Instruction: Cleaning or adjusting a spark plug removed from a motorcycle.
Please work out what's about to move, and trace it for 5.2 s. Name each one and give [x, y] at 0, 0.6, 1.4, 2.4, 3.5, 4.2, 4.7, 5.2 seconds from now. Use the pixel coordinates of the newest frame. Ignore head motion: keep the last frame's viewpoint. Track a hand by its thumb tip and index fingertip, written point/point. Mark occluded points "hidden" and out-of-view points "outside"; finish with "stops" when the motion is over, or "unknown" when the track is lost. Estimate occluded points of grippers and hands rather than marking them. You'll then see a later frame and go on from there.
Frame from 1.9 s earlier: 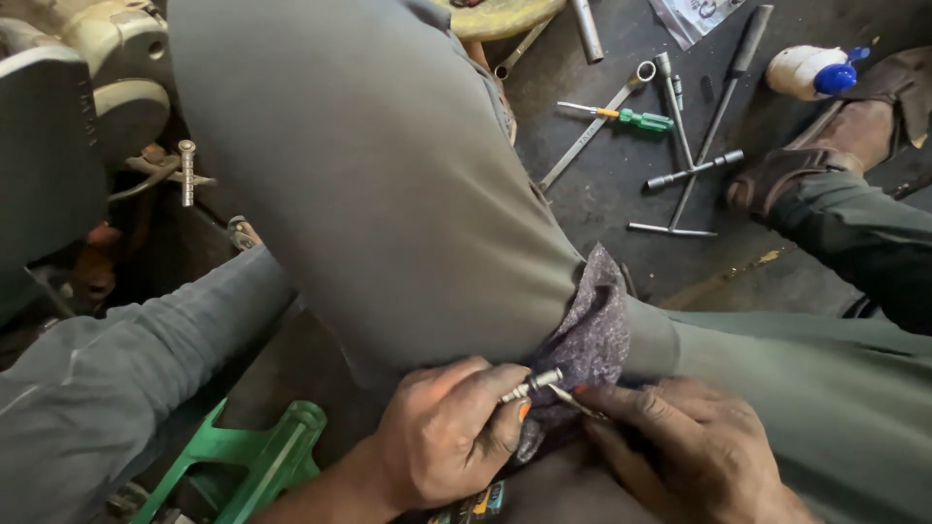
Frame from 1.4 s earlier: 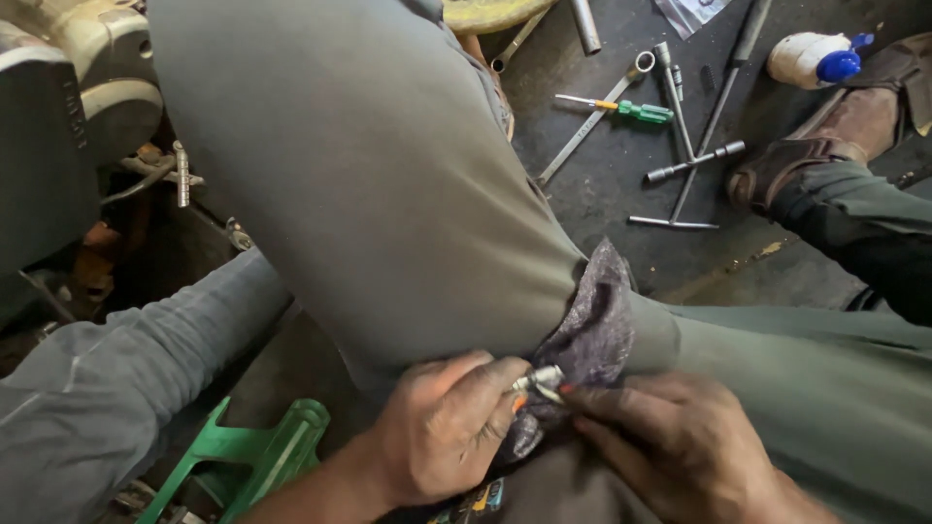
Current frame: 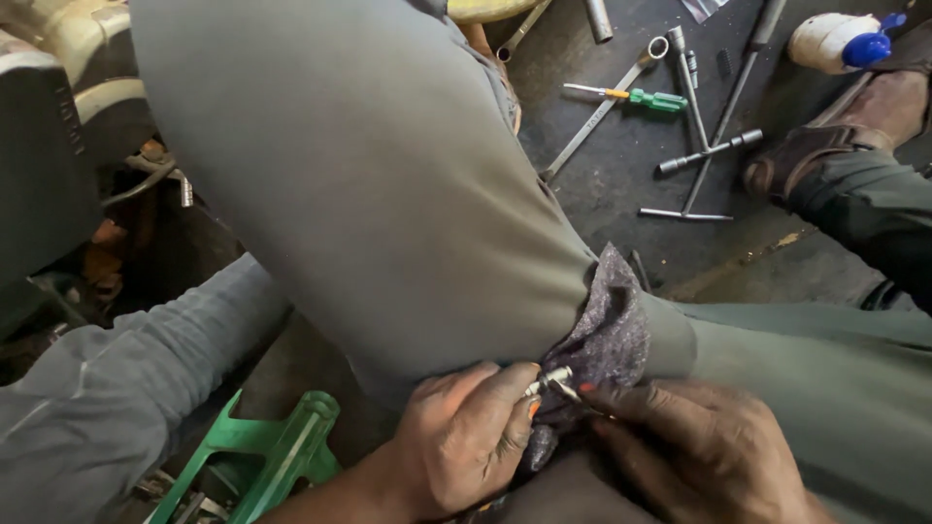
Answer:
small metal spark plug: [546, 380] [547, 377] [553, 395] [553, 409] [530, 390] [536, 401] [511, 375] [380, 222]
thin metal pick: [578, 399] [576, 393] [587, 410] [576, 421] [559, 406] [571, 417] [623, 312] outside
dark speckled rag: [601, 335] [601, 335] [601, 335] [601, 335] [601, 335] [601, 335] [601, 335] [437, 439]
left hand: [524, 395]/[526, 363] [532, 395]/[526, 361] [531, 416]/[537, 377] [530, 423]/[542, 383] [525, 412]/[517, 374] [525, 416]/[529, 382] [503, 407]/[518, 371] [375, 260]/[412, 204]
right hand: [605, 439]/[597, 397] [605, 442]/[594, 396] [610, 434]/[582, 407] [605, 439]/[586, 419] [579, 441]/[587, 417] [595, 445]/[579, 422] [623, 379]/[615, 339] [496, 446]/[485, 422]

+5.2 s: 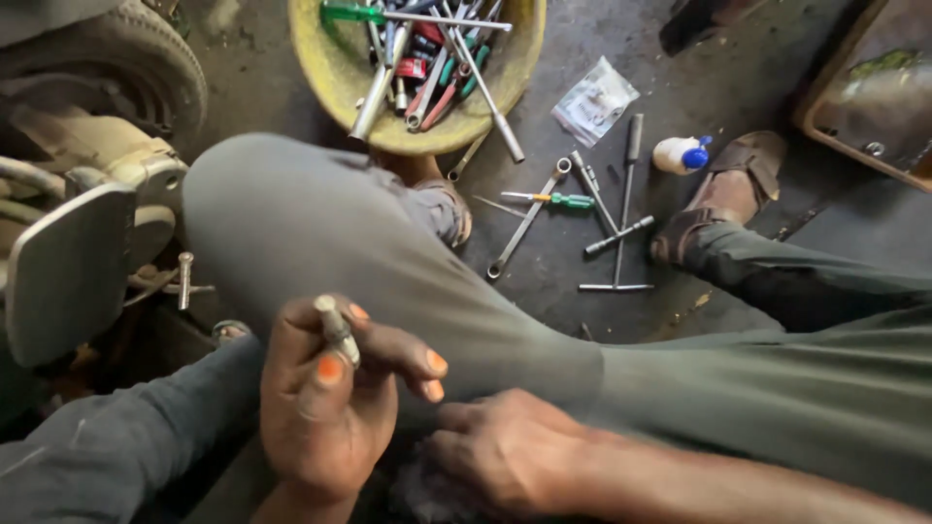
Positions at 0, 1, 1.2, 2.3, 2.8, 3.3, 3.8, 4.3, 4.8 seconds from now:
small metal spark plug: [338, 330] [360, 155] [361, 165] [552, 323] [576, 338] [580, 348] [584, 342] [581, 349] [586, 342]
green-handled needle-nose pliers: hidden hidden hidden [721, 342] [662, 391] [648, 394] [654, 387] [656, 398] [660, 393]
dark speckled rag: [430, 488] [555, 421] stops
left hand: [335, 356]/[360, 313] [356, 173]/[383, 156] [354, 183]/[386, 163] [525, 296]/[569, 264] [583, 367]/[598, 307] [569, 334]/[601, 310] [571, 327]/[596, 308] [576, 335]/[606, 314] [581, 332]/[607, 307]
right hand: [470, 484]/[460, 465] [491, 78]/[488, 72] [482, 69]/[486, 76] [730, 377]/[701, 313] [670, 448]/[665, 395] [658, 453]/[653, 407] [660, 446]/[666, 405] [661, 449]/[662, 410] [654, 444]/[667, 403]

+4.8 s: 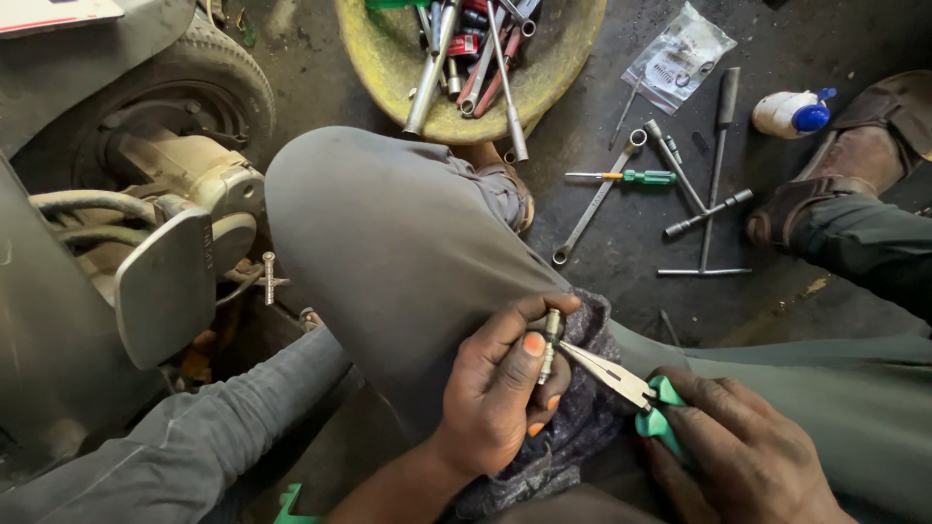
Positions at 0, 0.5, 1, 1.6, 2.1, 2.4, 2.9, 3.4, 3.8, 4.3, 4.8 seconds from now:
small metal spark plug: [549, 346] [549, 342] [546, 340] [547, 346] [546, 344] [547, 342] [543, 339] [536, 346] [577, 369] [605, 391] [612, 397]
green-handled needle-nose pliers: [644, 394] [643, 393] [636, 382] [641, 385] [643, 387] [644, 384] [641, 391] [652, 379] [673, 188] stops
left hand: [537, 338]/[577, 310] [538, 336]/[574, 306] [531, 332]/[567, 299] [536, 341]/[575, 307] [537, 340]/[575, 310] [537, 336]/[575, 308] [532, 333]/[569, 307] [510, 339]/[555, 296] [564, 374]/[602, 331] [606, 414]/[627, 343] [611, 419]/[638, 354]
right hand: [650, 444]/[660, 403] [652, 443]/[656, 406] [647, 444]/[643, 392] [652, 435]/[651, 394] [656, 438]/[665, 404] [656, 433]/[663, 399] [651, 444]/[662, 406] [672, 426]/[674, 383] [646, 419]/[654, 371] [593, 430]/[633, 372] [605, 444]/[641, 412]

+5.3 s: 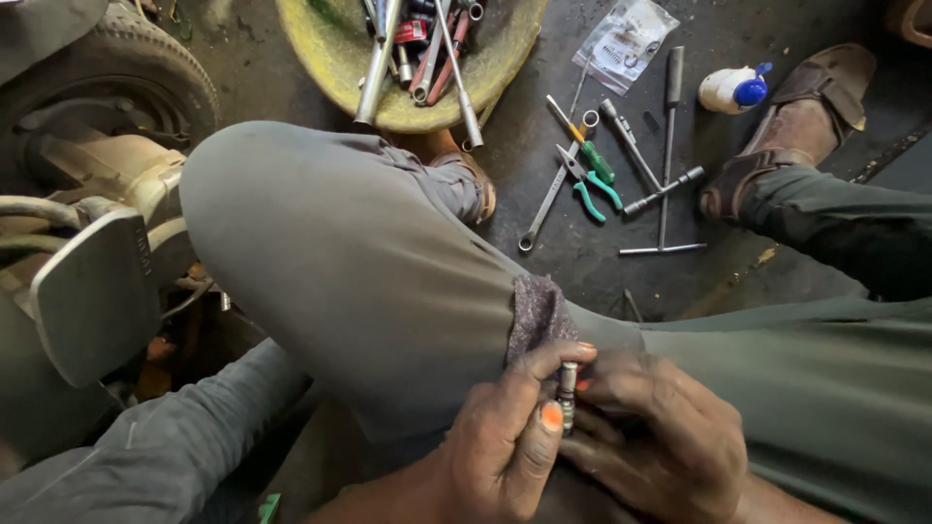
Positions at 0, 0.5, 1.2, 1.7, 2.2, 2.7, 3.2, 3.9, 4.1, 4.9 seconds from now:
small metal spark plug: [566, 396] [575, 394] [577, 394] [584, 401] [579, 406] [584, 408] [583, 410] [582, 405] [579, 410] [478, 402]
dark speckled rag: [539, 320] [539, 320] [539, 320] [539, 320] [539, 320] [539, 320] [539, 320] [539, 320] [539, 320] [598, 408]
left hand: [561, 419]/[580, 351] [569, 417]/[590, 353] [571, 423]/[561, 379] [574, 433]/[570, 408] [569, 439]/[564, 413] [571, 442]/[566, 421] [569, 438]/[564, 425] [570, 438]/[564, 414] [569, 439]/[561, 416] [460, 421]/[456, 385]
right hand: [559, 435]/[599, 387] [558, 424]/[601, 387] [561, 431]/[600, 390] [558, 454]/[606, 406] [555, 453]/[594, 416] [550, 457]/[600, 417] [554, 452]/[599, 417] [556, 457]/[600, 414] [557, 461]/[600, 419] [615, 397]/[614, 393]

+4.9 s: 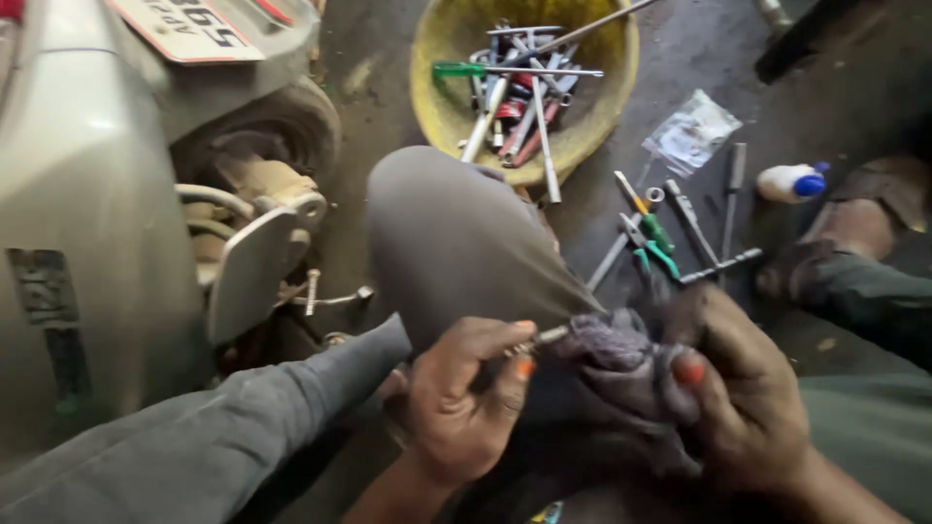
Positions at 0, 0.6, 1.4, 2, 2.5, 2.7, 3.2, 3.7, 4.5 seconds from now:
small metal spark plug: [536, 341] [500, 284] [612, 322] [621, 327] [608, 306] [550, 258] [472, 219] [516, 210] [660, 283]
dark speckled rag: [626, 381] [548, 410] [507, 467] [507, 467] [507, 467] [547, 414] [492, 410] [508, 411] [541, 408]
left hand: [521, 357]/[521, 325] [476, 300]/[477, 276] [596, 313]/[585, 327] [604, 318]/[585, 326] [583, 305]/[573, 312] [532, 273]/[553, 276] [467, 221]/[488, 205] [512, 223]/[528, 212] [646, 291]/[648, 332]
right hand: [641, 368]/[640, 365] [542, 418]/[533, 390] [630, 338]/[629, 314] [628, 340]/[633, 340] [636, 311]/[621, 334] [556, 381]/[560, 354] [530, 423]/[531, 409] [548, 433]/[522, 392] [694, 295]/[672, 237]

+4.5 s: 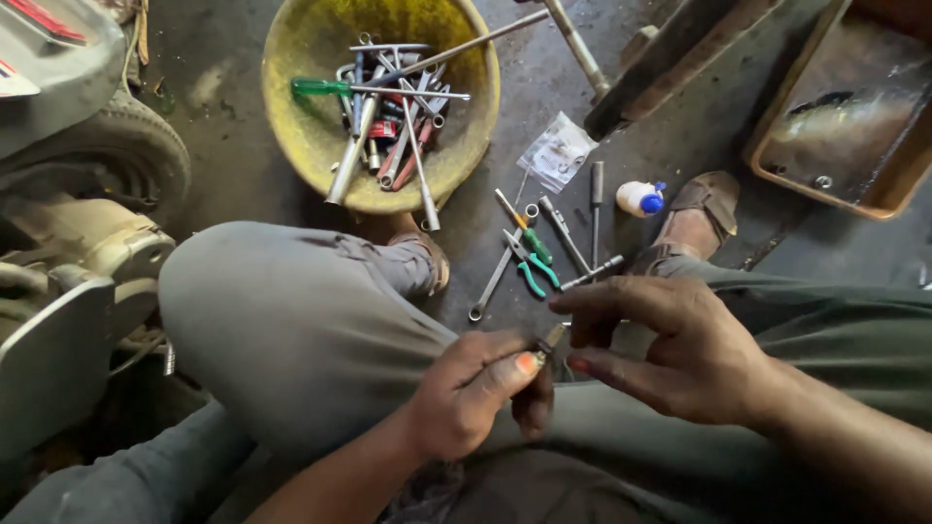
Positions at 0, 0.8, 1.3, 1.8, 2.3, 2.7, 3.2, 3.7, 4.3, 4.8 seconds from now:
small metal spark plug: [546, 346] [554, 348] [555, 349] [552, 356] [499, 304] [483, 303] [474, 306] [484, 309] [545, 356] [558, 361]
left hand: [531, 361]/[536, 397] [526, 357]/[562, 367] [542, 367]/[542, 343] [542, 371]/[543, 346] [492, 328]/[494, 298] [474, 324]/[476, 293] [453, 305]/[473, 291] [471, 318]/[483, 293] [545, 368]/[549, 335] [560, 389]/[562, 341]
right hand: [579, 361]/[556, 301] [581, 363]/[569, 328] [583, 364]/[578, 333] [588, 361]/[583, 337] [694, 257]/[698, 231] [723, 230]/[729, 214] [730, 224]/[739, 202] [720, 226]/[723, 206] [594, 380]/[583, 335] [584, 380]/[574, 349]

